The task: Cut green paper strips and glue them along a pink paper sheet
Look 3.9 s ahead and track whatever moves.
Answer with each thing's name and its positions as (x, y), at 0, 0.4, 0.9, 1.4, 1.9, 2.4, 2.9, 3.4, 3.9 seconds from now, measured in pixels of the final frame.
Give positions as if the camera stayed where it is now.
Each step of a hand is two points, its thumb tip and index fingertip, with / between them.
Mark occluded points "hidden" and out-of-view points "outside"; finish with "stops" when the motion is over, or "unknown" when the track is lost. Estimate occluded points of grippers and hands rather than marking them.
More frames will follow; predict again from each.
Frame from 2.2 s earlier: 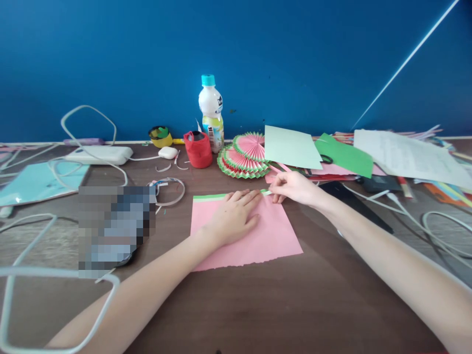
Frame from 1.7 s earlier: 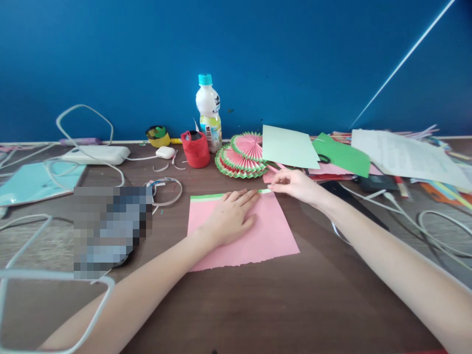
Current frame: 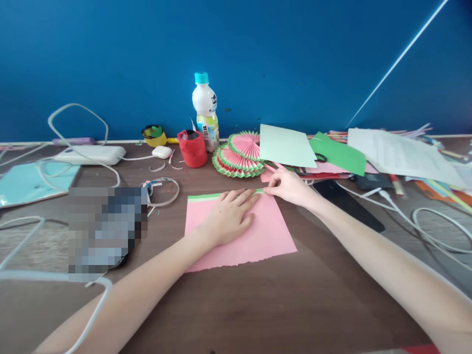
pink paper sheet with green edge: (240, 229) (240, 229) (240, 229) (240, 229) (240, 229) (240, 229) (238, 230) (235, 222) (222, 217)
left hand: (252, 214)/(260, 196) (253, 214)/(260, 196) (252, 214)/(259, 195) (253, 214)/(257, 195) (253, 215)/(257, 195) (252, 215)/(256, 195) (249, 212)/(253, 198) (238, 212)/(244, 194) (233, 208)/(238, 188)
right hand: (264, 190)/(271, 193) (262, 190)/(271, 194) (259, 191)/(271, 196) (263, 187)/(275, 195) (265, 189)/(275, 193) (267, 184)/(277, 187) (259, 191)/(268, 193) (260, 188)/(267, 191) (259, 190)/(255, 191)

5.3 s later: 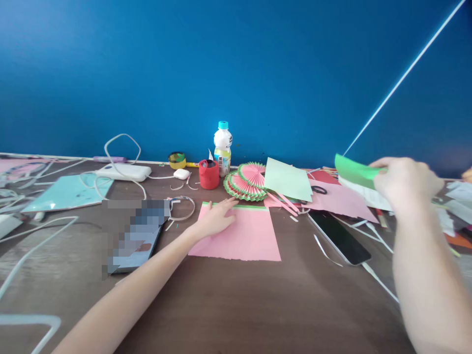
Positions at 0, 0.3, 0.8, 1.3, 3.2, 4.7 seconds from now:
bright green paper sheet: (358, 172) (309, 156) (262, 172) (242, 177) (215, 163) (213, 154)
black-handled scissors: (316, 189) hidden hidden hidden hidden (271, 196)
left hand: (233, 217)/(239, 203) (248, 182)/(244, 174) (251, 182)/(249, 178) (232, 181)/(224, 169) (209, 169)/(208, 160) (202, 163)/(199, 153)
right hand: (382, 176)/(366, 170) (310, 163)/(308, 156) (283, 173)/(280, 167) (312, 196)/(301, 189) unknown

